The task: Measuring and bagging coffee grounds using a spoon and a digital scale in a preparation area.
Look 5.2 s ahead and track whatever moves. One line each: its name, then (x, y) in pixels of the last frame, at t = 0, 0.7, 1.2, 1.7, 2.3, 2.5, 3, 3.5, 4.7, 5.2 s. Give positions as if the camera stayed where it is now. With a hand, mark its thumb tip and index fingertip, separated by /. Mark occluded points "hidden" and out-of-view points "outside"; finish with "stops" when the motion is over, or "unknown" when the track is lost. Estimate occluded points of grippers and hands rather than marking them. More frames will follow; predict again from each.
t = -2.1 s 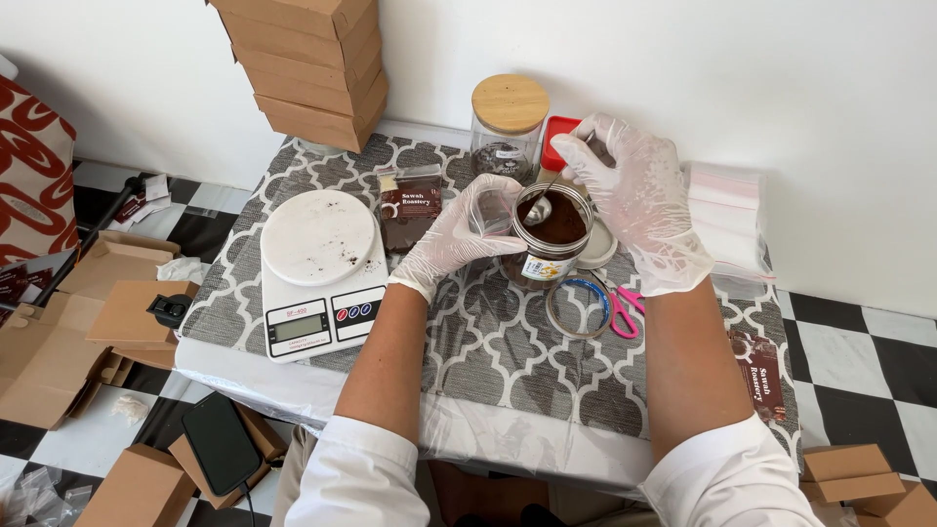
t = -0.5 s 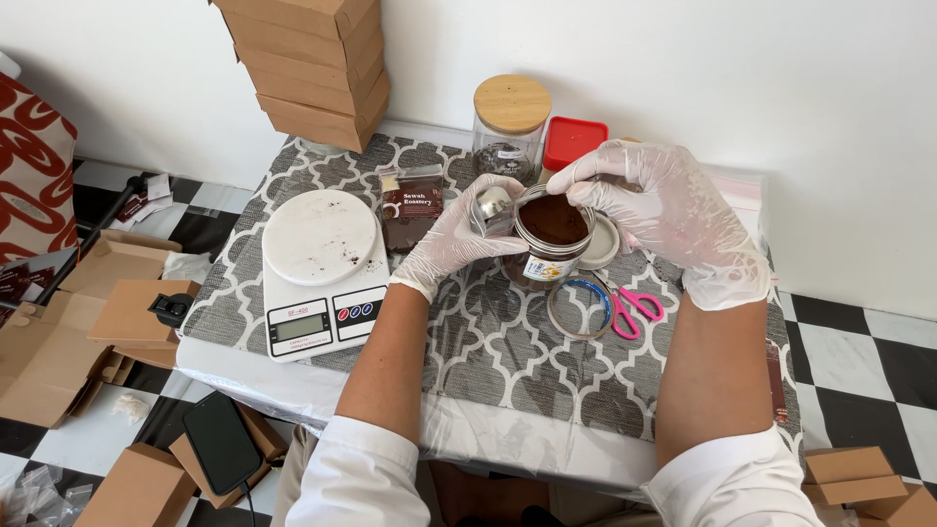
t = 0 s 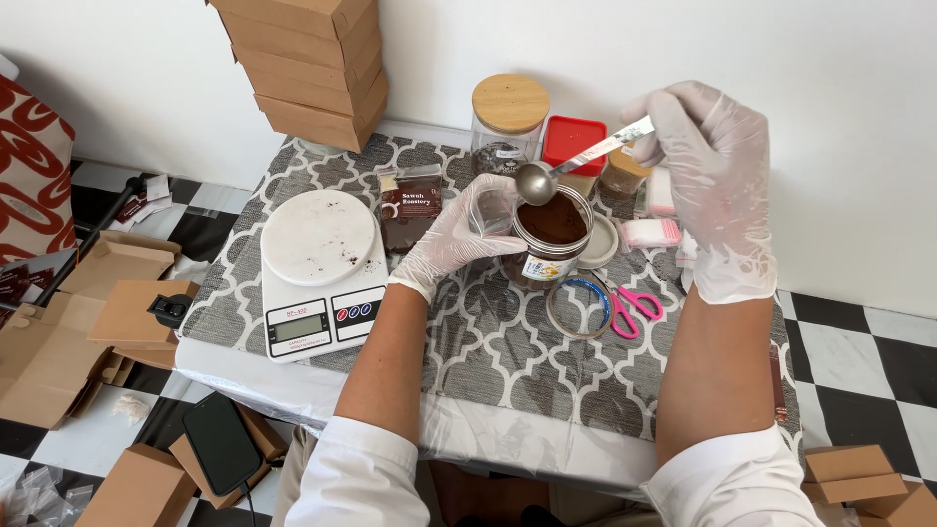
metal measuring spoon: (583, 157) (553, 202) (582, 188) (567, 152) (537, 188) (538, 186) (595, 168) (549, 211) (599, 169) (545, 168)
right hand: (655, 109)/(621, 125) (563, 160)/(554, 184) (622, 120)/(606, 150) (642, 96)/(608, 115) (575, 163)/(565, 171) (579, 154)/(571, 165) (648, 113)/(624, 130) (543, 190)/(551, 185) (634, 126)/(616, 145) (584, 129)/(565, 144)

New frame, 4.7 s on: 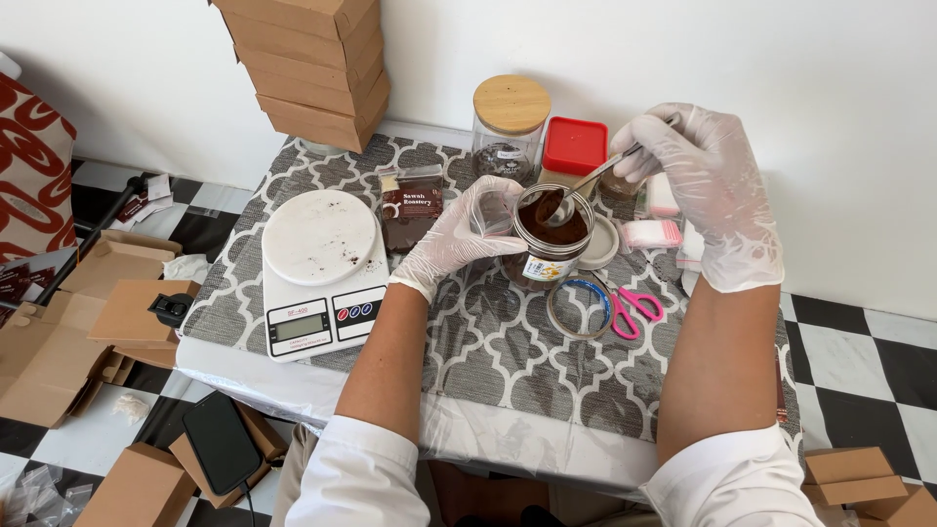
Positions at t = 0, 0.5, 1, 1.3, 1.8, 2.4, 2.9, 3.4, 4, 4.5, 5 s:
metal measuring spoon: (600, 170) (547, 168) (526, 204) (537, 188) (588, 163) (579, 176) (547, 195) (590, 174) (539, 179) (522, 210) (542, 176)
right hand: (635, 127)/(617, 146) (585, 130)/(566, 145) (549, 195)/(542, 201) (573, 160)/(551, 174) (645, 96)/(612, 140) (580, 135)/(584, 163) (572, 158)/(557, 176) (632, 124)/(612, 149) (584, 133)/(559, 156) (540, 206)/(541, 204) (586, 138)/(566, 152)

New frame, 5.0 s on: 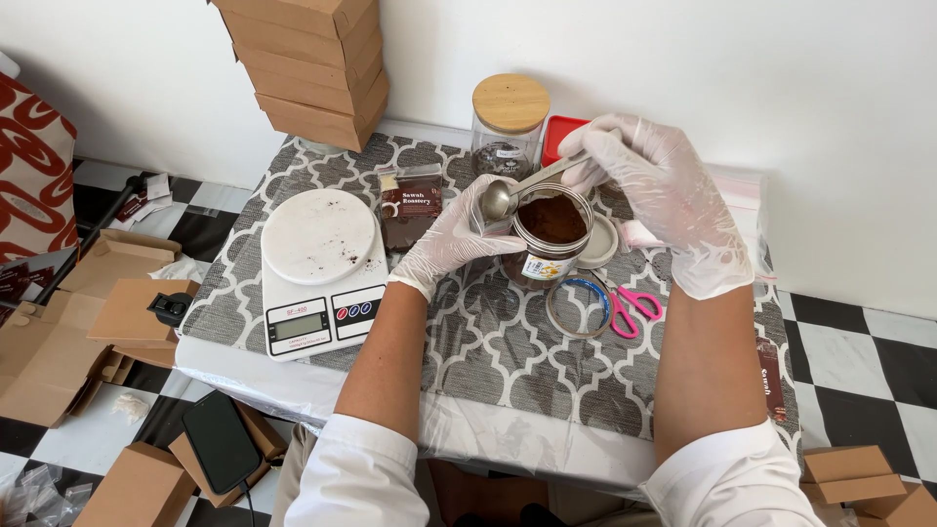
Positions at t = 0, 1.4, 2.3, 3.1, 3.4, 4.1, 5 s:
metal measuring spoon: (542, 174) (563, 179) (537, 177) (568, 158) (589, 177) (562, 181) (573, 180)
right hand: (585, 136)/(565, 150) (596, 129)/(581, 151) (576, 144)/(556, 159) (616, 113)/(597, 130) (605, 114)/(606, 149) (565, 147)/(569, 161) (608, 128)/(592, 151)

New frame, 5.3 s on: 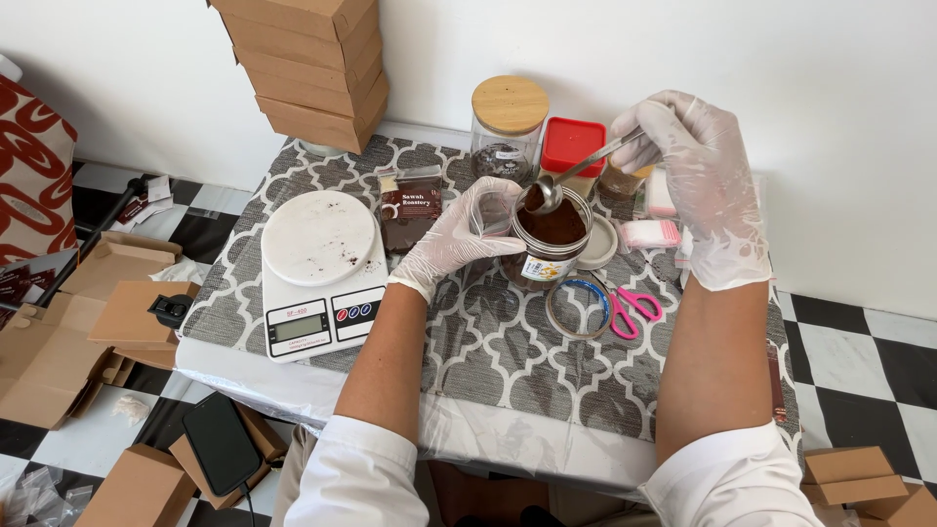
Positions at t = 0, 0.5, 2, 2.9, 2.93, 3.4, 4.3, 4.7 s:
metal measuring spoon: (584, 164) (535, 184) (571, 188) (581, 171) (583, 171) (563, 153) (536, 194) (593, 173)
right hand: (642, 114)/(618, 134) (578, 148)/(554, 162) (570, 136)/(580, 165) (623, 110)/(602, 137) (626, 110)/(605, 137) (633, 103)/(601, 125) (573, 182)/(558, 179) (635, 118)/(612, 141)

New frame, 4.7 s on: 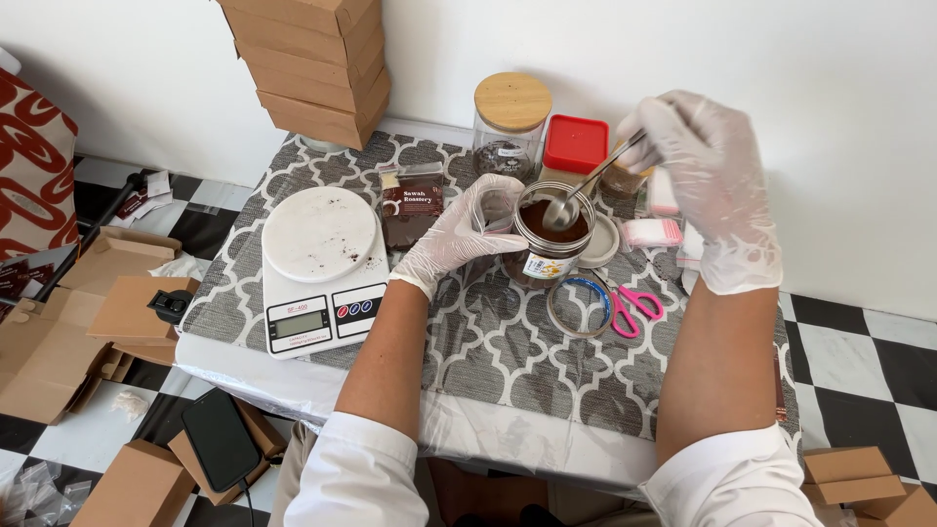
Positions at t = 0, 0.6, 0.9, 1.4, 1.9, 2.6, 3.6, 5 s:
metal measuring spoon: (597, 171) (551, 181) (573, 170) (569, 150) (536, 187) (578, 149) (564, 177) (535, 189)
right hand: (640, 116)/(617, 139) (561, 144)/(559, 166) (613, 113)/(594, 133) (639, 105)/(608, 120) (573, 152)/(557, 164) (642, 99)/(614, 113) (576, 128)/(583, 144) (570, 157)/(555, 166)

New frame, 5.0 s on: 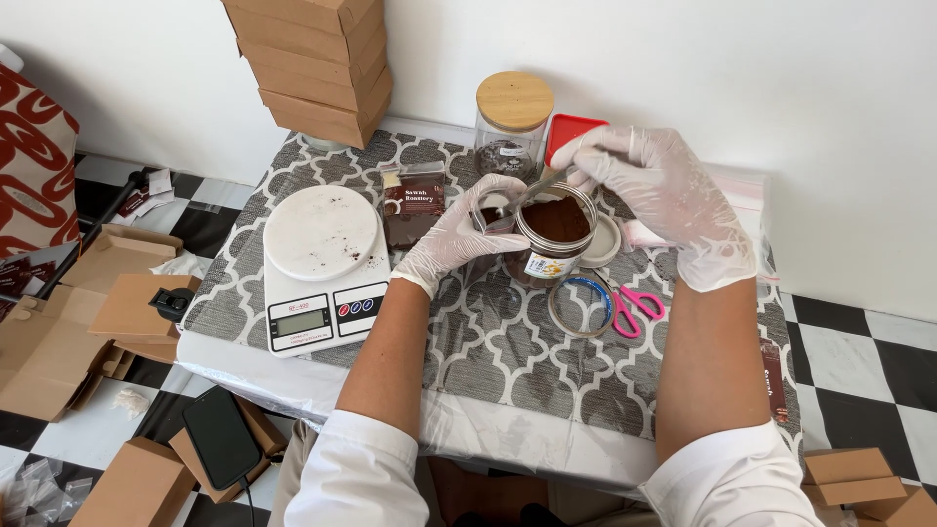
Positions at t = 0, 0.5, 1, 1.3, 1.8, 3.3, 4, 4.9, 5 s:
metal measuring spoon: (537, 187) (542, 198) (601, 156) (563, 203) (567, 172) (536, 197) (567, 209) (607, 252) (607, 252)
small clear zip bag: (495, 215) (495, 215) (497, 212) (497, 212) (497, 212) (494, 216) (491, 208) (276, 331) (260, 360)
left hand: (531, 247)/(524, 181) (529, 244)/(523, 181) (525, 244)/(524, 194) (534, 246)/(525, 181) (531, 246)/(523, 181) (525, 245)/(522, 190) (523, 235)/(516, 180) (300, 265)/(273, 221) (281, 301)/(249, 256)
right hand: (573, 155)/(558, 165) (585, 187)/(569, 180) (664, 106)/(641, 124) (580, 148)/(578, 164) (600, 121)/(588, 139) (581, 185)/(565, 177) (646, 182)/(629, 182) (363, 338)/(403, 306) (358, 340)/(401, 306)

